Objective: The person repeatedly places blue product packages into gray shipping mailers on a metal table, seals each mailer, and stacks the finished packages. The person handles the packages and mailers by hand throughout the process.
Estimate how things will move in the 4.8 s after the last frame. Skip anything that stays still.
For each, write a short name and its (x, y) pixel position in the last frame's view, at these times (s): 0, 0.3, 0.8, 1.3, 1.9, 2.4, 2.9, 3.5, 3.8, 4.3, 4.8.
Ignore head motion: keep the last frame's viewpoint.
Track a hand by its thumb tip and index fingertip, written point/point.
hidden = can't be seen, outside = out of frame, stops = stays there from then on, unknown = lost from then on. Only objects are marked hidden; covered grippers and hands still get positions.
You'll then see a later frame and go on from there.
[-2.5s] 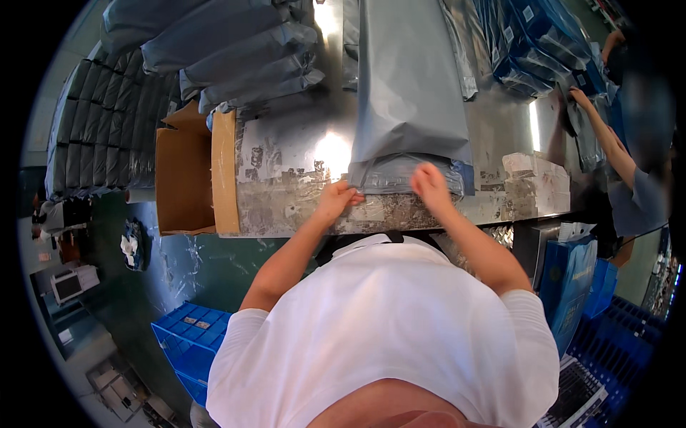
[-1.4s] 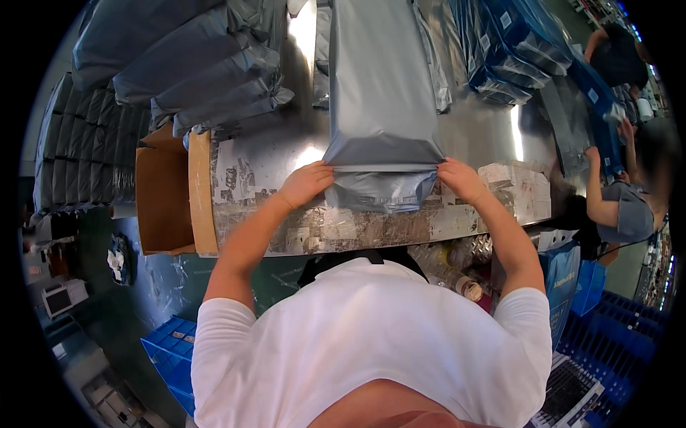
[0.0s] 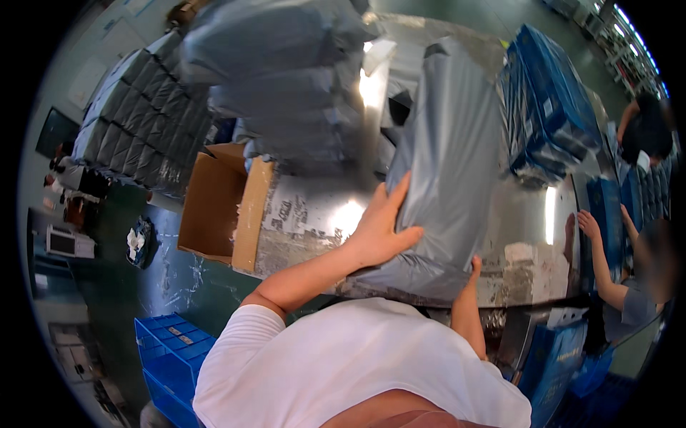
gray plastic mailer: (442, 177) (460, 60) (257, 4) outside stops
blue Manhua product package: (552, 369) (552, 369) (552, 369) (552, 369) (552, 369) (551, 360) (511, 206) (463, 173) (464, 170) (474, 178) (468, 185)
gray plastic mailer: hidden hidden (412, 130) (434, 131) (439, 142) (441, 123) (429, 119) (402, 118) stops
left hand: (420, 235)/(405, 174) (352, 242)/(346, 36) (155, 22)/(164, 23) (446, 100)/(446, 98) (423, 106)/(426, 104) (414, 174)/(424, 169) (414, 201)/(425, 185) (408, 208)/(411, 199) (398, 190)/(416, 197) (421, 177)/(398, 130) (415, 176)/(394, 142)
right hand: (478, 252)/(457, 240) (530, 125)/(501, 92) outside (401, 253)/(397, 249) (536, 312)/(558, 304) (537, 323)/(534, 324) (470, 167)/(462, 169) (507, 227)/(490, 224) (499, 228)/(480, 220) (508, 202)/(532, 177) (509, 204)/(527, 185)

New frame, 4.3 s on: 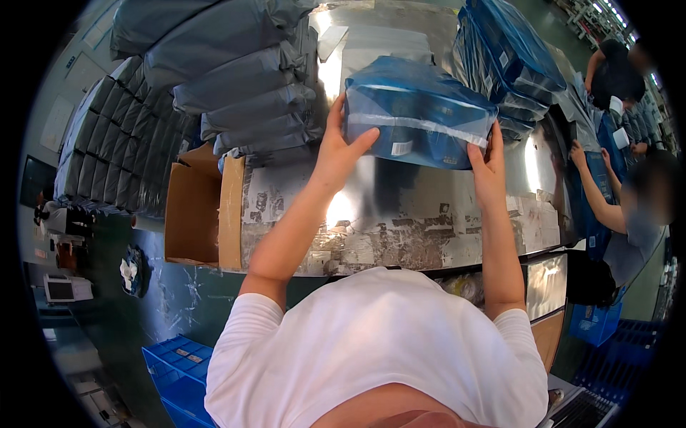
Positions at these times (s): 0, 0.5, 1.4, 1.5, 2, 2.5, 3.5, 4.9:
blue Manhua product package: (418, 110) (414, 119) (396, 186) (395, 190) (395, 195) (415, 193) (386, 199) (386, 189)
gray plastic mailer: (386, 45) (386, 45) (386, 45) (386, 45) (386, 45) (349, 80) (386, 82) (429, 83)
left hand: (375, 132)/(348, 95) (370, 132)/(347, 107) (357, 183)/(361, 178) (354, 189)/(361, 188) (359, 125)/(362, 119) (362, 162)/(370, 154) (345, 122)/(347, 120) (352, 121)/(358, 117)
right hand: (471, 143)/(492, 118) (472, 144)/(488, 126) (439, 185)/(436, 185) (439, 193)/(434, 193) (437, 113)/(431, 118) (470, 112)/(461, 113) (431, 133)/(433, 120) (426, 133)/(437, 129)

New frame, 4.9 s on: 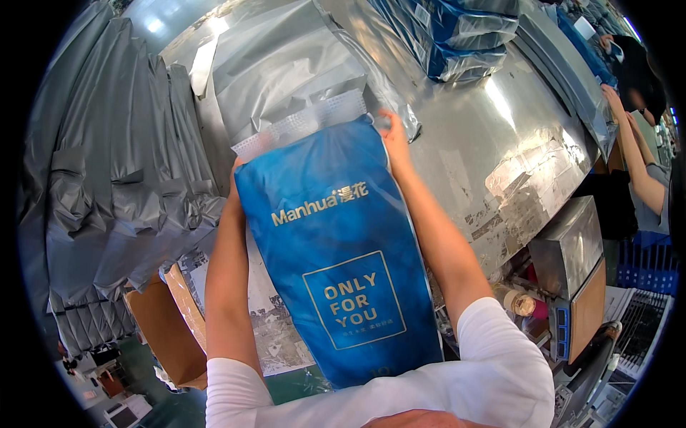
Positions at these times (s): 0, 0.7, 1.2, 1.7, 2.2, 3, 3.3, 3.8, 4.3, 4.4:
blue Manhua product package: (338, 262) (334, 265) (343, 256) (346, 247) (370, 288) hidden hidden hidden hidden hidden
gray plastic mailer: (289, 75) (300, 83) (304, 83) (298, 77) (324, 165) (324, 141) (321, 141) (323, 158) (328, 168) (323, 160)
left hand: (260, 158)/(267, 147) (257, 170)/(266, 165) (266, 165)/(260, 169) (250, 178)/(254, 170) (306, 292)/(305, 288) (324, 286)/(325, 291) (313, 284)/(318, 289) (317, 289)/(324, 289) (285, 302)/(287, 287) (294, 283)/(308, 273)
right hand: (366, 126)/(379, 110) (393, 130)/(393, 131) (372, 111)/(372, 112) (378, 130)/(375, 125) (424, 246)/(427, 242) (409, 279)/(415, 271) (354, 223)/(350, 203) (321, 277)/(321, 273) (479, 247)/(466, 241) (451, 222)/(433, 223)

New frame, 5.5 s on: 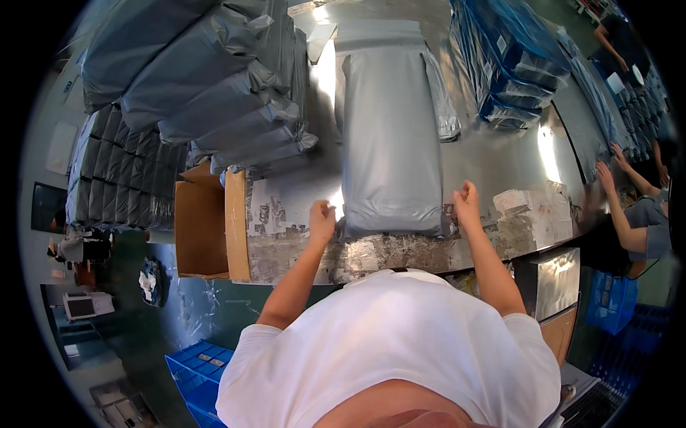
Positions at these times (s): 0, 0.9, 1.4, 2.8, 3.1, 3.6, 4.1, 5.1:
gray plastic mailer: (392, 144) (392, 46) hidden hidden hidden hidden hidden outside
gray plastic mailer: (381, 37) (381, 37) (381, 37) (381, 37) (396, 92) (389, 93) stops
stack of filled gray mailers: (209, 86) (209, 86) (209, 86) (209, 86) (209, 71) (224, 45) (242, 39) outside
left hand: (340, 208)/(335, 204) (339, 223)/(301, 125) unknown
right hand: (448, 195)/(456, 186) (460, 156)/(433, 140) unknown

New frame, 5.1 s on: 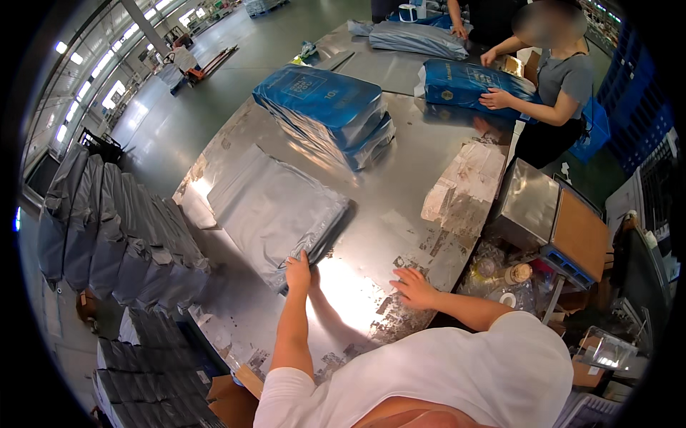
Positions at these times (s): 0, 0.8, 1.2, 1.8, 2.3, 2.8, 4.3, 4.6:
blue Manhua product package: (319, 98) (324, 99) (322, 105) (307, 145) (315, 241) (316, 241) (375, 295) (404, 325)
gray plastic mailer: (281, 214) (286, 231) (266, 246) (266, 246) (266, 246) (266, 246) (281, 213) (335, 258)
left hand: (302, 265)/(300, 251) (342, 249)/(338, 243) (352, 143)/(351, 144) (297, 215)/(303, 214) (337, 322)/(348, 326) (327, 304)/(334, 294) (289, 286)/(291, 287) (362, 348)/(359, 347)
right hand: (400, 297)/(390, 282) (365, 126)/(366, 131) (369, 132)/(368, 135) (341, 136)/(346, 129) (370, 243)/(364, 231) (365, 241)/(361, 235) (345, 221)/(349, 217) (426, 277)/(427, 274)

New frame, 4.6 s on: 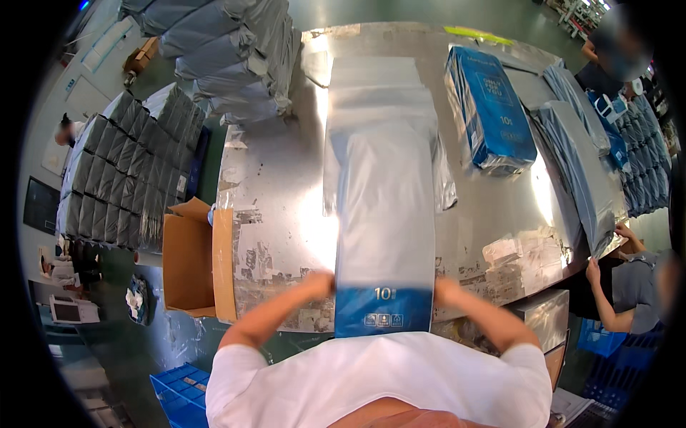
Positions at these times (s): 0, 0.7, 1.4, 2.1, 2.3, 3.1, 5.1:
gray plastic mailer: (386, 203) (392, 181) (393, 194) (389, 201) (392, 198) (382, 184) (236, 178)
gray plastic mailer: hidden (333, 134) (333, 134) (333, 134) (333, 134) (333, 134) (392, 127)
left hand: (337, 292)/(335, 287) (338, 286)/(335, 290) (338, 289)/(340, 288) (316, 293)/(319, 286) (325, 276)/(340, 272) (329, 244)/(327, 257) (359, 203)/(368, 183)
right hand: (433, 292)/(436, 290) (428, 314)/(435, 315) (399, 292)/(399, 292) (472, 355)/(470, 348) (452, 284)/(443, 277) (435, 249)/(434, 260) (398, 281)/(395, 277)

